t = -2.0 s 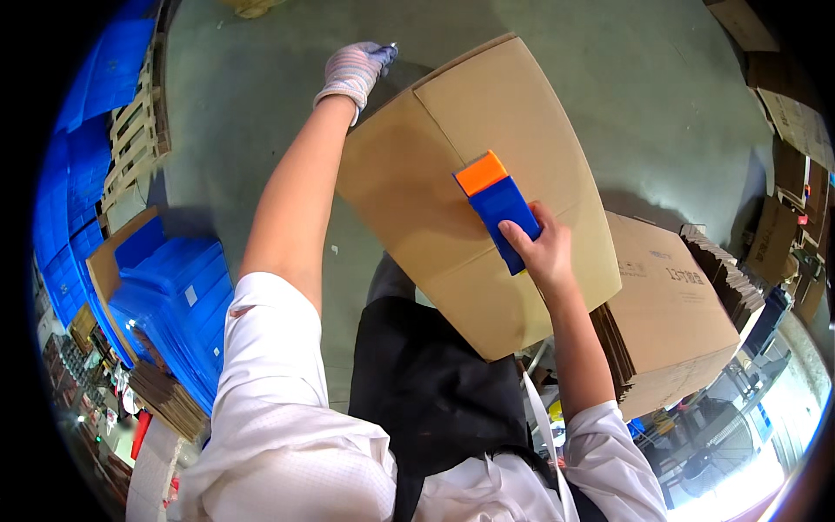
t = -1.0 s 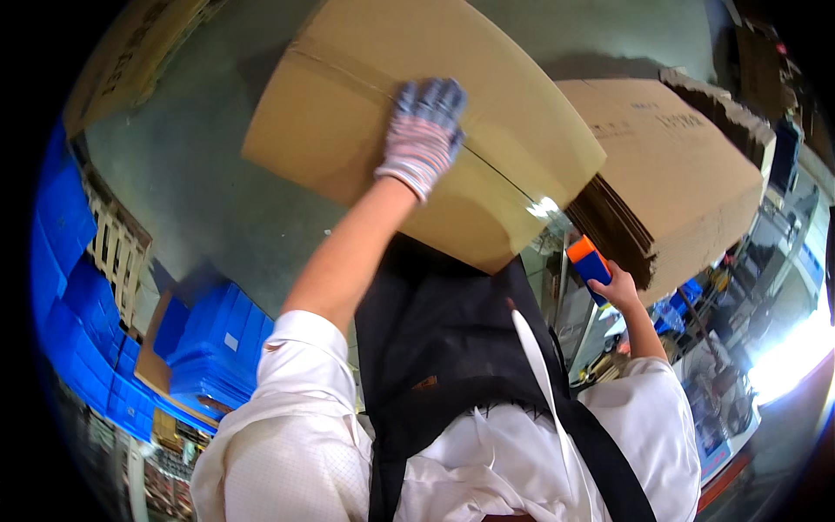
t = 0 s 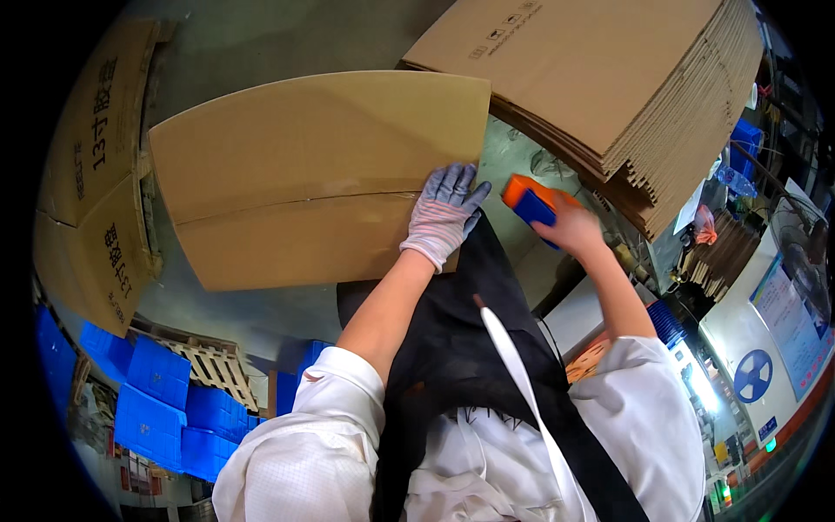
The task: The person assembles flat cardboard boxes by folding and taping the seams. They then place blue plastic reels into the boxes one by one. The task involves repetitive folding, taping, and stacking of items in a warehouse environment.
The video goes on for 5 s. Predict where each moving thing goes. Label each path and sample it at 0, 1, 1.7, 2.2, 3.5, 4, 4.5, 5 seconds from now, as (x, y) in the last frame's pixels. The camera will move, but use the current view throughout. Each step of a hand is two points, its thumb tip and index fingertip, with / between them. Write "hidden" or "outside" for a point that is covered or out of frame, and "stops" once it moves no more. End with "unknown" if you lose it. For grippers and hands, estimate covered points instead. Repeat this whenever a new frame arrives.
blue and orange tape dispenser: (535, 206) (486, 133) (509, 6) (676, 98) (493, 162) (526, 145) (562, 307) (445, 201)
brown cardboard box: (324, 180) (297, 178) (218, 135) hidden hidden hidden hidden hidden
brown cardboard box: (574, 59) (574, 59) (574, 59) (574, 59) (344, 180) (327, 273) (351, 299) (369, 228)
left hand: (476, 216)/(482, 182) (226, 195)/(198, 181) unknown
right hand: (535, 226)/(554, 199) (459, 146)/(482, 146) (461, 36)/(476, 35) (651, 112)/(666, 94) (497, 144)/(479, 133) (470, 155)/(496, 116) (518, 315)/(550, 296) (440, 228)/(422, 210)

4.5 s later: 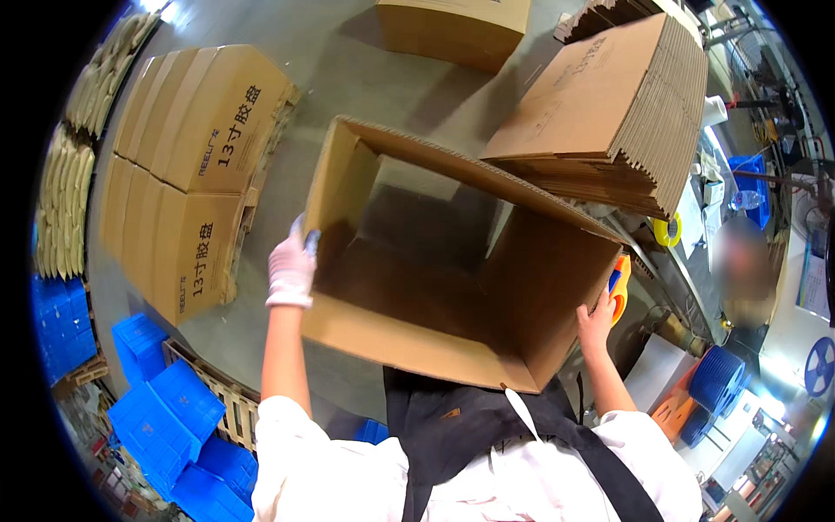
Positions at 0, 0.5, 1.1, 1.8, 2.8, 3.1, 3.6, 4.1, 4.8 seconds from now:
blue and orange tape dispenser: (618, 284) (517, 228) (631, 196) (528, 241) (457, 223) (456, 222) (447, 223) (610, 314) (558, 295)
brown cardboard box: (457, 254) (456, 248) (472, 221) (461, 228) (450, 218) (450, 218) (477, 220) (474, 237) (450, 231)
left hand: (315, 232)/(302, 217) (432, 233)/(413, 210) (352, 203)/(342, 194) (373, 183)/(365, 183) (350, 174)/(355, 184) (358, 178)/(353, 180) (396, 175)/(382, 152) (399, 173)/(386, 152) (554, 283)/(563, 276)
right hand: (585, 303)/(606, 277) (515, 250)/(501, 235) (636, 229)/(633, 205) (538, 258)/(544, 225) (461, 234)/(475, 217) (458, 232)/(475, 219) (453, 230)/(471, 219) (611, 320)/(624, 311) (552, 291)/(563, 297)

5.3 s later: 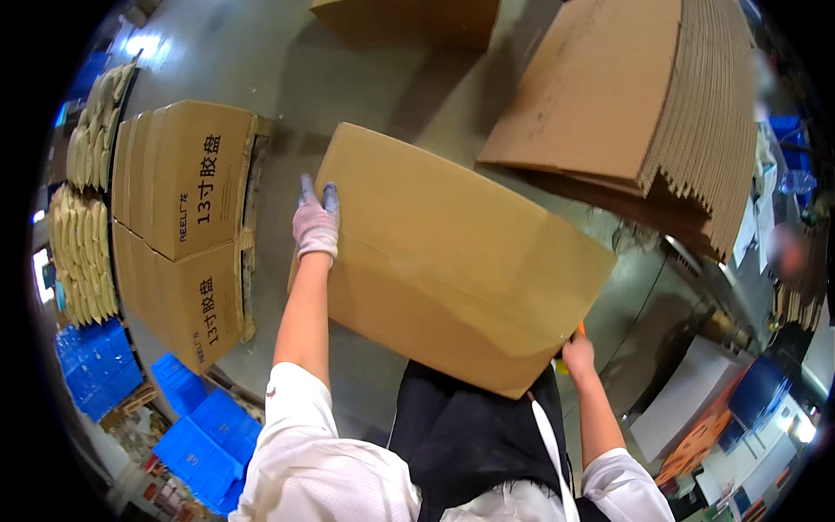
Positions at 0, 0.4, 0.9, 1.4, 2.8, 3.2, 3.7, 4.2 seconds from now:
blue and orange tape dispenser: (573, 342) (547, 310) hidden (707, 193) (446, 169) (541, 308) (567, 428) (529, 357)
brown cardboard box: (446, 258) (343, 234) outside outside outside outside hidden hidden
brown cardboard box: (587, 91) (587, 91) (587, 91) (605, 48) (356, 264) (346, 309) (447, 309) (461, 313)
left hand: (328, 183)/(310, 173) (123, 252)/(133, 249) unknown
right hand: (561, 332)/(569, 322) (521, 311)/(525, 292) unknown

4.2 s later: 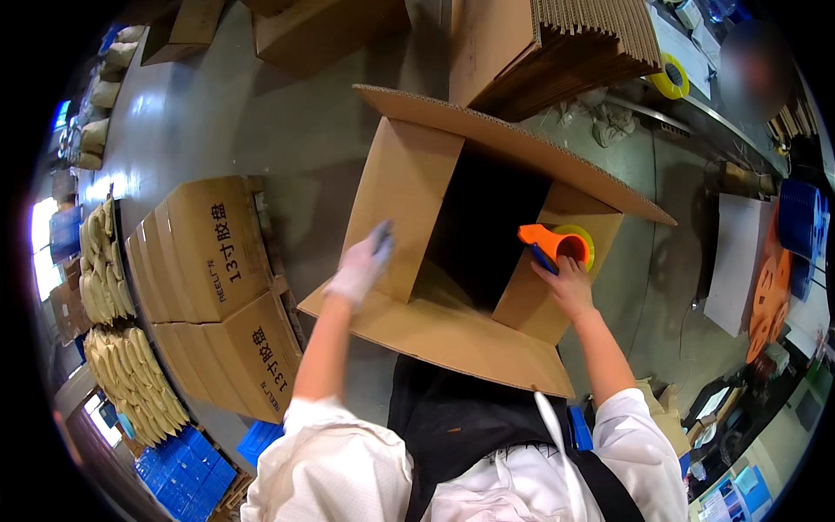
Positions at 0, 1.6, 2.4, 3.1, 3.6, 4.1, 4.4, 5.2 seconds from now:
blue and orange tape dispenser: (556, 247) (493, 257) (454, 243) (506, 266) (634, 326) (594, 295) (600, 285) (458, 160)
brown cardboard box: (480, 241) (469, 232) (469, 232) (478, 237) (480, 245) (466, 229) (471, 223) (300, 147)
left hand: (389, 244)/(385, 227) (415, 212)/(414, 207) (340, 183)/(342, 184) (404, 194)/(396, 168) (565, 293)/(577, 270) (595, 290)/(603, 275) (453, 207)/(448, 182) (139, 270)/(143, 264)
right hand: (553, 278)/(535, 265) (504, 254)/(519, 251) (455, 256)/(477, 240) (508, 275)/(531, 263) (635, 334)/(648, 327) (588, 295)/(596, 299) (595, 286)/(595, 294) (445, 155)/(447, 157)

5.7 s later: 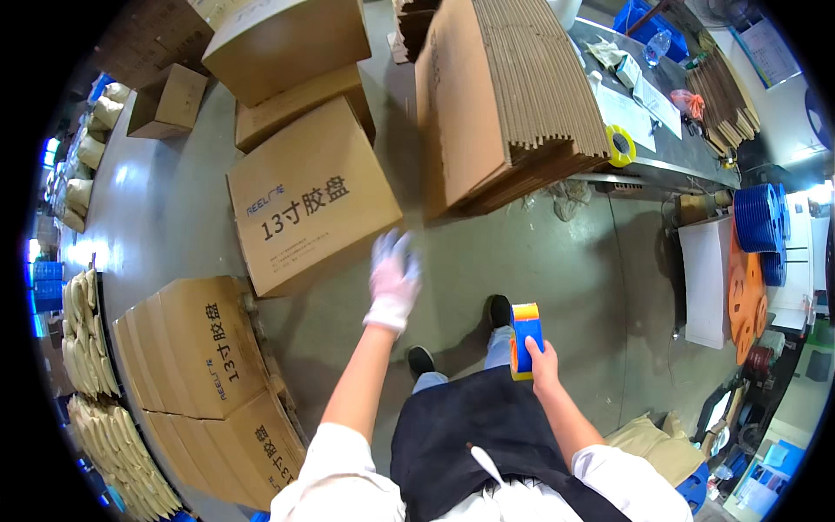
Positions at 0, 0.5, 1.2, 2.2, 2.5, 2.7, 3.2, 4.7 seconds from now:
blue and orange tape dispenser: (526, 339) (566, 331) (544, 344) (548, 311) (627, 391) (626, 403) (599, 389) (529, 375)
brown cardboard box: (457, 111) (501, 86) (460, 239) (423, 439) (445, 462) (484, 426) (489, 390) (457, 384)
left hand: (416, 252)/(406, 232) (479, 139)/(466, 121) (440, 418)/(428, 390) (373, 499)/(358, 489) (330, 469)/(309, 457) (364, 421)/(343, 400) (443, 387)/(420, 366) (404, 390)/(392, 375)
right hand: (528, 336)/(526, 339) (567, 335)/(568, 341) (545, 351)/(558, 343) (529, 322)/(540, 296) (602, 413)/(615, 385) (602, 422)/(617, 397) (561, 415)/(583, 391) (544, 399)/(535, 391)

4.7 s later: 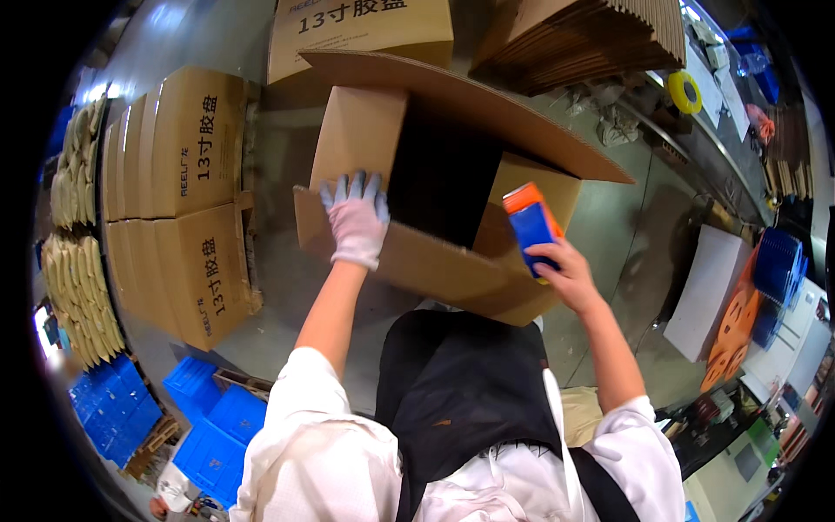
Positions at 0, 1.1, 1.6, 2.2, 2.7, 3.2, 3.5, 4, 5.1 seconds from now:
blue and orange tape dispenser: (534, 228) (467, 224) (431, 225) (401, 213) (389, 213) (582, 293) (609, 311) (556, 282) (600, 228)
brown cardboard box: (446, 196) (409, 216) (385, 214) (385, 214) (403, 210) (448, 214) (474, 217) (443, 212) (369, 207)
left hand: (377, 198)/(369, 178) (332, 173)/(326, 171) (376, 201)/(377, 193) (334, 171)/(332, 178) (351, 166)/(339, 159) (341, 168)/(330, 153) (405, 183)/(396, 158) (558, 273)/(567, 258) (211, 195)/(220, 203)
right hand: (539, 269)/(533, 252) (488, 228)/(479, 205) (447, 216)/(458, 224) (401, 221)/(424, 211) (392, 226)/(418, 213) (587, 307)/(596, 291) (612, 323)/(622, 310) (549, 281)/(559, 280) (573, 242)/(586, 239)

